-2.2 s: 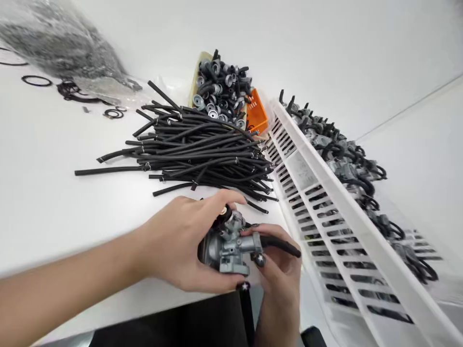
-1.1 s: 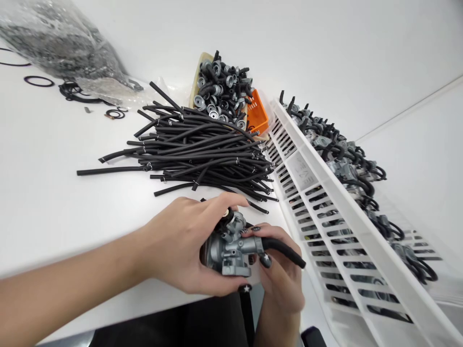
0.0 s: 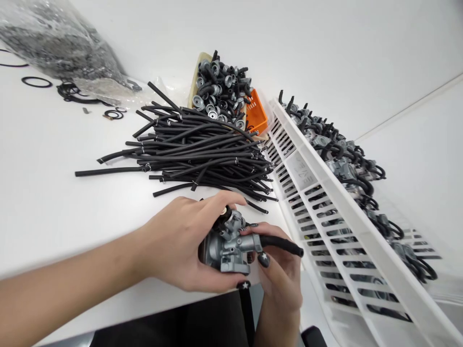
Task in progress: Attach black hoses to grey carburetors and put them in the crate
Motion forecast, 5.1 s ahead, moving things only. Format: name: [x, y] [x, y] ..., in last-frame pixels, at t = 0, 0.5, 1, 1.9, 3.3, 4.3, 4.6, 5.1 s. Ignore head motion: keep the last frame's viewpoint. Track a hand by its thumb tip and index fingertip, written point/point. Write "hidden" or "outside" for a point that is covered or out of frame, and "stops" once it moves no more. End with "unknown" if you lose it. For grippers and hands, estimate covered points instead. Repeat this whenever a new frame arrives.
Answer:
metal cap with curved black tube: [275, 242] [274, 239] [272, 238] [272, 236] [272, 238] [268, 233] [271, 241] [271, 239]
right hand: [261, 254]/[254, 229] [258, 249]/[253, 229] [258, 249]/[248, 232] [254, 246]/[255, 227] [256, 251]/[254, 225] [256, 247]/[248, 222] [258, 258]/[252, 234] [258, 252]/[248, 228]

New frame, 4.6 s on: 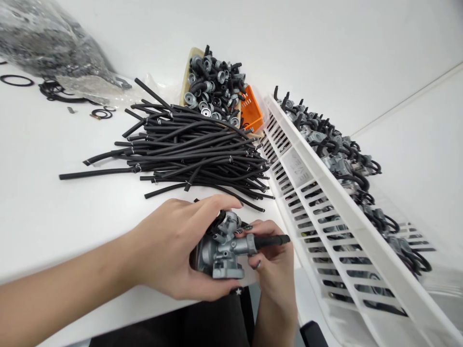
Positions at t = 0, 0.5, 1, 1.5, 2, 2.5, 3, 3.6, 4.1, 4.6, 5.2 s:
grey carburetor: [219, 249] [220, 246] [220, 247] [220, 246] [220, 246] [220, 249] [218, 249] [219, 253] [212, 260] [196, 213] [196, 209]
metal cap with curved black tube: [266, 241] [266, 239] [269, 242] [270, 242] [271, 242] [270, 244] [269, 244] [266, 240] [266, 222] [223, 153] [222, 153]
left hand: [229, 284]/[246, 210] [229, 279]/[245, 209] [229, 282]/[246, 209] [237, 276]/[244, 208] [238, 275]/[245, 209] [233, 281]/[250, 211] [237, 277]/[246, 208] [237, 268]/[241, 207] [224, 234]/[230, 188] [186, 173]/[182, 147] [183, 174]/[182, 148]
right hand: [253, 260]/[247, 234] [253, 253]/[243, 228] [253, 257]/[249, 231] [254, 254]/[248, 231] [252, 253]/[249, 231] [252, 257]/[248, 235] [254, 253]/[247, 235] [262, 241]/[256, 242] [268, 223]/[253, 210] [235, 145]/[208, 144] [231, 135]/[209, 153]

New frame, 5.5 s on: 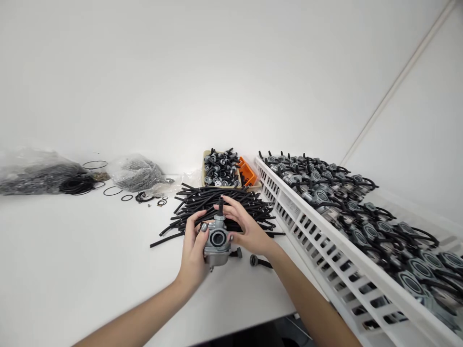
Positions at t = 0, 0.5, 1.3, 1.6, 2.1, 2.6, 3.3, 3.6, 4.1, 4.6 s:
grey carburetor: [217, 244] [224, 242] [238, 270] [233, 260] [226, 248] [200, 216] [203, 220] stops
metal cap with curved black tube: [220, 209] [224, 218] [240, 233] [236, 225] [225, 214] [187, 188] [190, 194] stops
long black hose: hidden hidden hidden [232, 202] [286, 184] [289, 224] [289, 224] [288, 219] [289, 222] [288, 249]
left hand: [207, 223]/[206, 212] [202, 221]/[212, 202] [228, 262]/[244, 244] [229, 250]/[241, 238] [220, 237]/[230, 225] [195, 207]/[202, 204] [199, 211]/[206, 211] [199, 211]/[206, 211] [199, 212]/[206, 215] [198, 213]/[204, 214]
right hand: [222, 239]/[220, 196] [223, 262]/[217, 211] [247, 203]/[237, 199] [253, 203]/[241, 201] [260, 191]/[258, 189] [233, 219]/[239, 225] [228, 223]/[234, 241] [229, 220]/[221, 237] [227, 221]/[215, 222] [225, 229]/[211, 223]

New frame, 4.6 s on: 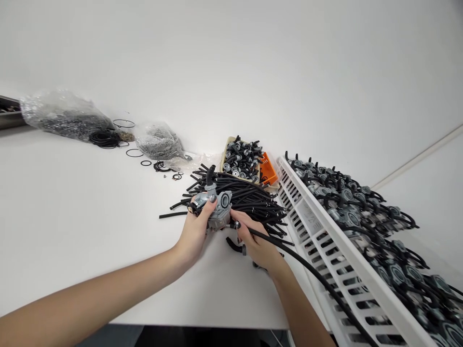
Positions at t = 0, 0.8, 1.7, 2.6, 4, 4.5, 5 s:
grey carburetor: [216, 207] [214, 207] [216, 205] [224, 209] [230, 235] [232, 218] [210, 191]
metal cap with curved black tube: [210, 176] [212, 177] [210, 172] [217, 176] [240, 196] [235, 181] [214, 166]
long black hose: [307, 265] [292, 272] [299, 272] [258, 183] [221, 204] [214, 212] [229, 213]
left hand: [216, 197]/[219, 200] [219, 201]/[216, 198] [216, 193]/[219, 195] [220, 195]/[231, 203] [217, 197]/[243, 228] [225, 199]/[235, 209] [216, 191]/[203, 181]
right hand: [238, 222]/[224, 210] [237, 217]/[223, 207] [241, 225]/[233, 236] [240, 217]/[261, 187] [241, 267]/[244, 191] [250, 232]/[258, 184] [249, 215]/[243, 212]

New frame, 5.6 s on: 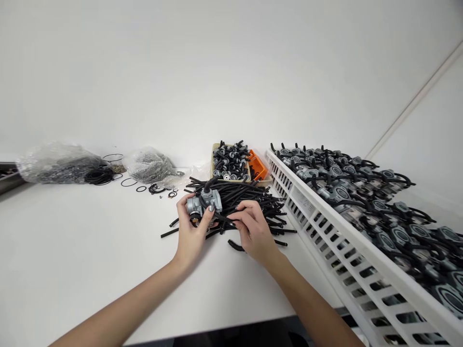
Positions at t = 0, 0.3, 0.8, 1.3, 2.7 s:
grey carburetor: [205, 205] [207, 207] [207, 209] [214, 215] [232, 255]
metal cap with curved black tube: [210, 184] [209, 184] [207, 185] [215, 187] [245, 218]
long black hose: [224, 220] [223, 223] [223, 224] [225, 231] [228, 277]
left hand: [212, 208]/[197, 197] [213, 209]/[200, 198] [211, 211]/[200, 199] [216, 213]/[209, 203] [224, 220]/[247, 238]
right hand: [239, 219]/[228, 219] [239, 221]/[228, 224] [238, 223]/[228, 222] [225, 228]/[228, 198] [244, 216]/[240, 217]

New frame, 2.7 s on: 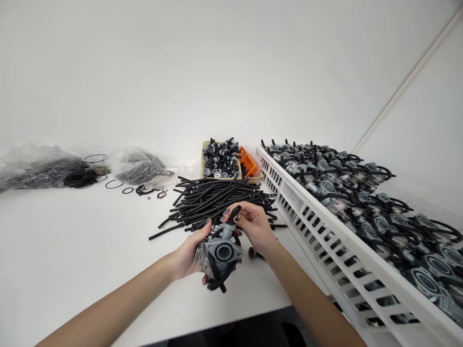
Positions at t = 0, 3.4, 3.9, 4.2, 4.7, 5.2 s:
grey carburetor: [221, 254] [357, 184] [345, 182] stops
right hand: [231, 214]/[228, 215] [351, 184]/[345, 177] [402, 210]/[398, 176] unknown

